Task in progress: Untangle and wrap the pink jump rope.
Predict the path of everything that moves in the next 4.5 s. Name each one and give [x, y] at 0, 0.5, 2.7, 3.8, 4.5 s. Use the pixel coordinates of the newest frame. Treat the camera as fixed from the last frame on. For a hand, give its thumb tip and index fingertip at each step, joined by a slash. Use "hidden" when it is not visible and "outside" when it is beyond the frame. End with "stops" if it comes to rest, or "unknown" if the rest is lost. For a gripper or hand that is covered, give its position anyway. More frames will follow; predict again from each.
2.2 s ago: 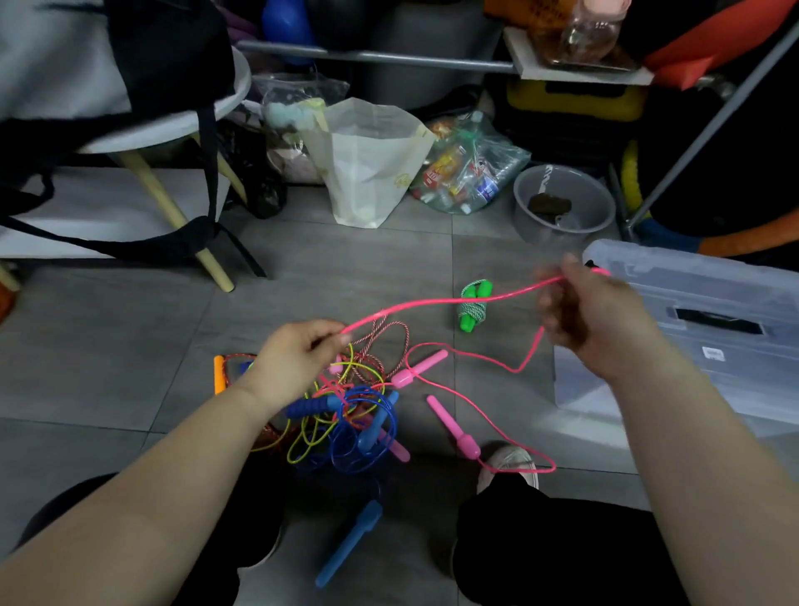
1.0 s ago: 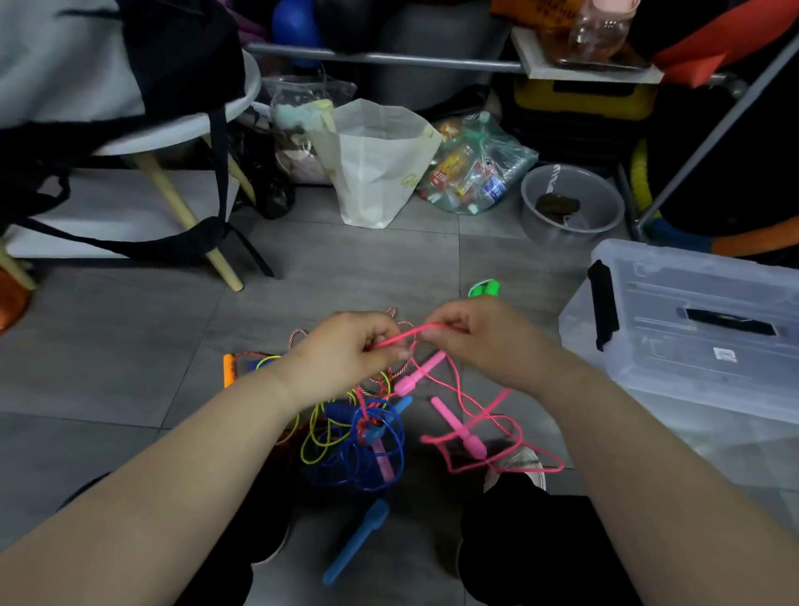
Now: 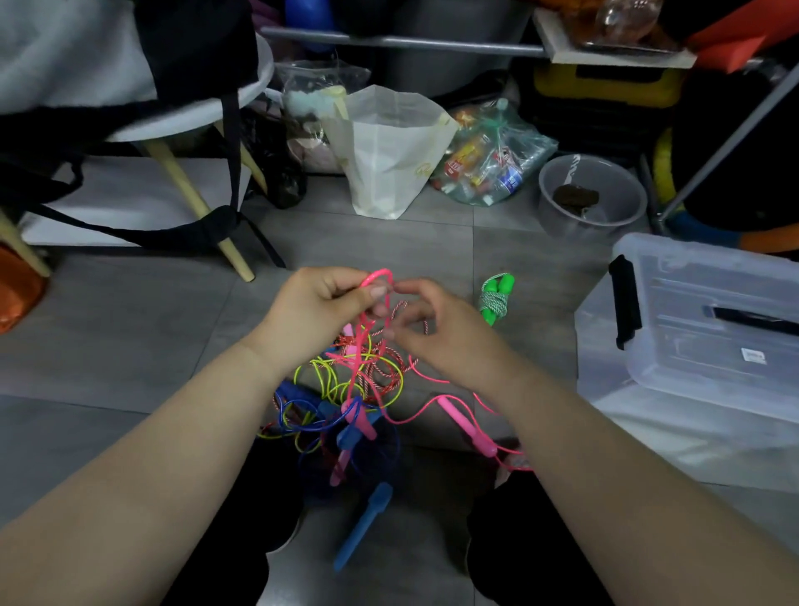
pink jump rope: [372, 319] [363, 302] [391, 377] [411, 416] [387, 393]
left hand: [381, 288]/[394, 298] [353, 251]/[372, 265] [333, 346]/[339, 361] [369, 349]/[390, 315] [380, 301]/[399, 289]
right hand: [372, 329]/[381, 281] [374, 290]/[373, 273] [485, 447]/[493, 434] [488, 394]/[493, 406] [344, 353]/[346, 349]

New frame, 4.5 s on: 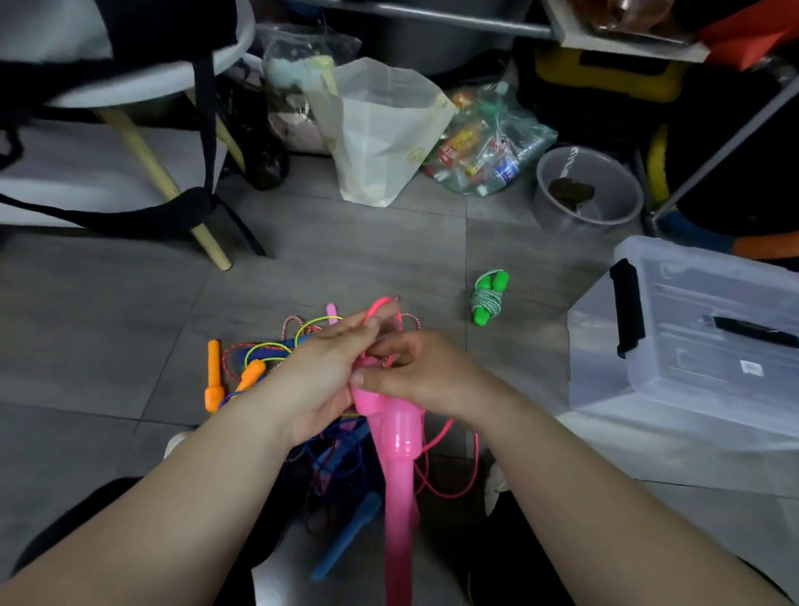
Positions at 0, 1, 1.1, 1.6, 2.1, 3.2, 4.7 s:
pink jump rope: [393, 425] [410, 389] [406, 387] [353, 301] [380, 345] [401, 319] [372, 359]
left hand: [385, 317]/[410, 305] [433, 434]/[432, 422] [425, 420]/[421, 417] [377, 319]/[374, 324] [360, 364]/[351, 357] [407, 369]/[398, 363] [371, 399]/[365, 396]
right hand: [343, 377]/[344, 370] [464, 275]/[459, 295] [462, 278]/[449, 291] [392, 330]/[378, 346] [387, 388]/[374, 379] [408, 296]/[420, 290] [362, 386]/[387, 366]

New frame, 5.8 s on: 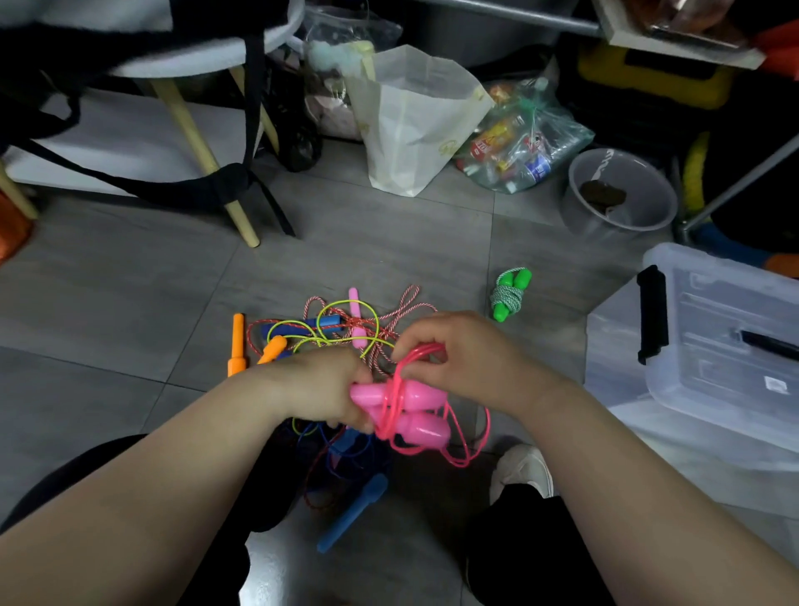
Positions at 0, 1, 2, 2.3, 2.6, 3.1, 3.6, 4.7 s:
pink jump rope: [399, 406] [391, 309] [335, 290] [370, 397] [421, 387] [382, 282] [276, 237] [371, 251]
left hand: [374, 428]/[360, 417] [392, 337]/[394, 337] [316, 315]/[298, 295] [339, 404]/[343, 383] [358, 396]/[378, 373] [353, 308]/[335, 298] [260, 258]/[239, 252] [327, 276]/[327, 285]
right hand: [394, 367]/[384, 358] [395, 317]/[401, 332] [404, 352]/[386, 337] [410, 338]/[404, 334] [415, 309]/[403, 287] [382, 345]/[379, 349] [395, 388]/[398, 392] [421, 324]/[419, 340]

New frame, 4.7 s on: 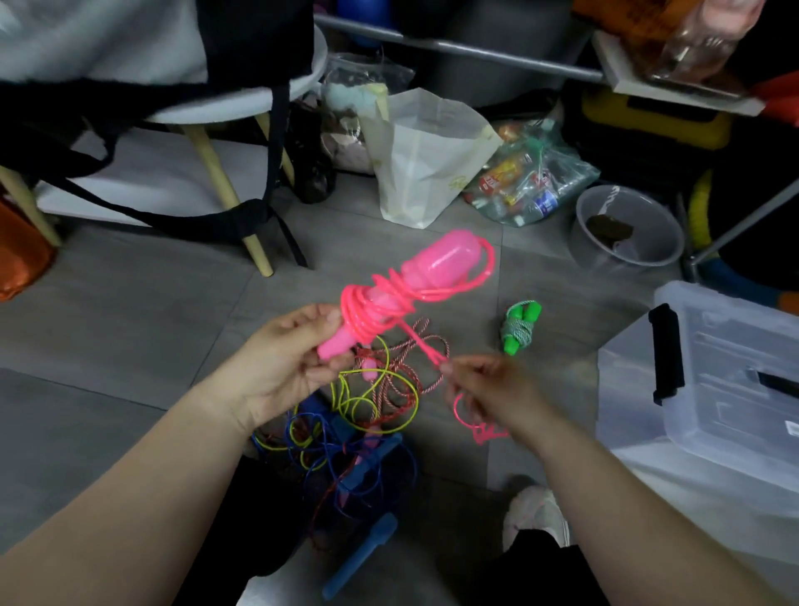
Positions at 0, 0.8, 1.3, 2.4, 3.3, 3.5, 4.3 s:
pink jump rope: [393, 297] [374, 367] [404, 417] [371, 299] [410, 408] [418, 384] [370, 370]
left hand: [357, 330]/[353, 334] [347, 366]/[346, 357] [368, 413]/[370, 397] [347, 329]/[354, 320] [382, 416]/[378, 384] [368, 390]/[383, 365] [342, 361]/[354, 347]
right hand: [438, 365]/[438, 383] [413, 373]/[406, 369] [423, 354]/[423, 345] [387, 406]/[384, 403] [443, 349]/[434, 331] [436, 339]/[429, 301] [399, 378]/[391, 366]

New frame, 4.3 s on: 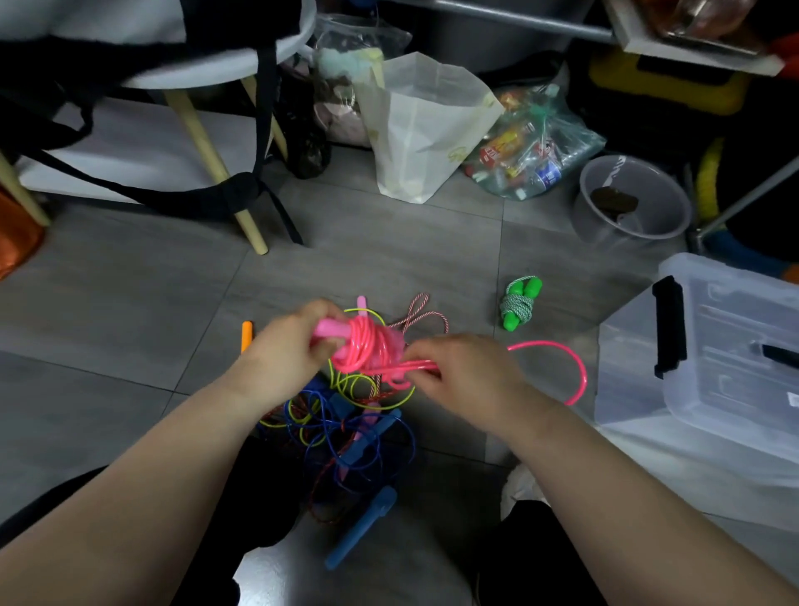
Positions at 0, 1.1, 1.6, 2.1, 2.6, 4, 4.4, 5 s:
pink jump rope: [365, 346] [404, 289] [362, 285] [412, 319] [438, 339] [393, 321] [389, 325] [392, 334]
left hand: [336, 338]/[348, 324] [356, 301]/[368, 297] [325, 289]/[326, 274] [391, 336]/[402, 307] [415, 357]/[431, 327] [419, 333]/[396, 265] [402, 323]/[409, 298] [403, 314]/[411, 311]
right hand: [394, 354]/[386, 342] [422, 322]/[414, 337] [395, 329]/[377, 306] [442, 292]/[439, 302] [444, 285]/[436, 296] [411, 318]/[412, 311] [409, 319]/[418, 317] [405, 326]/[407, 327]

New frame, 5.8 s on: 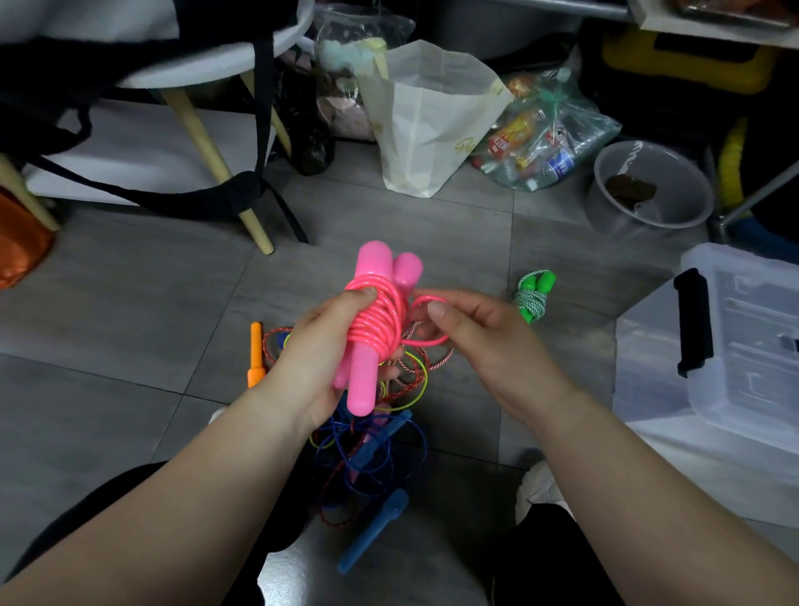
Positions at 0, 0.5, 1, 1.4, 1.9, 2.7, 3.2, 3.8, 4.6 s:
pink jump rope: [376, 322] [382, 325] [397, 334] [392, 337] [396, 338] [394, 331] [395, 331] [401, 330] [409, 317]
left hand: [377, 287]/[388, 301] [386, 295]/[397, 309] [403, 306]/[418, 309] [401, 308]/[414, 316] [406, 311]/[420, 312] [406, 312]/[419, 310] [403, 307]/[419, 309] [429, 328]/[423, 303] [418, 314]/[430, 278]
right hand: [416, 306]/[400, 292] [416, 305]/[406, 297] [409, 305]/[415, 299] [407, 316]/[419, 310] [407, 326]/[414, 318] [416, 322]/[408, 305] [405, 317]/[413, 318] [415, 324]/[421, 313] [432, 305]/[454, 303]

